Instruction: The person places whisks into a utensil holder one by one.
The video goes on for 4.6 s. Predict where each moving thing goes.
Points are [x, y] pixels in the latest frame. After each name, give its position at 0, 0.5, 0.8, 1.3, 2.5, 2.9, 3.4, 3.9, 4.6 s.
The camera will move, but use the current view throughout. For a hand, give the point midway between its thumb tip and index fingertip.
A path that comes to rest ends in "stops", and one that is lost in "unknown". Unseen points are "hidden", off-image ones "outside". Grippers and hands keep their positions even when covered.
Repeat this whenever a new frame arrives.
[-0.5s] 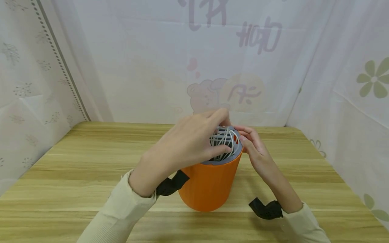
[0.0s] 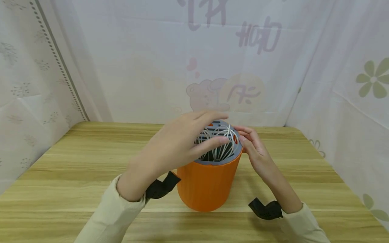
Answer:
orange utensil holder with gray top: [208, 171] [208, 171] [208, 171] [208, 171] [206, 168] [206, 168] [205, 167] [204, 165] [202, 158]
white wire whisk: [225, 143] [225, 143] [225, 143] [225, 143] [225, 143] [225, 143] [224, 140] [221, 138] [219, 131]
left hand: [223, 130] [181, 125] [179, 139] [179, 145] [180, 142] [180, 142] [179, 141] [178, 139] [177, 132]
right hand: [234, 132] [233, 132] [233, 133] [233, 133] [230, 146] [230, 146] [229, 144] [226, 141] [224, 134]

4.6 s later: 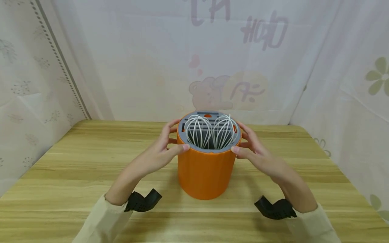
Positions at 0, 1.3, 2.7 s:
orange utensil holder with gray top: [207, 159] [205, 144] hidden
white wire whisk: [224, 131] [220, 117] hidden
left hand: [180, 132] [181, 118] unknown
right hand: [229, 134] [227, 119] unknown

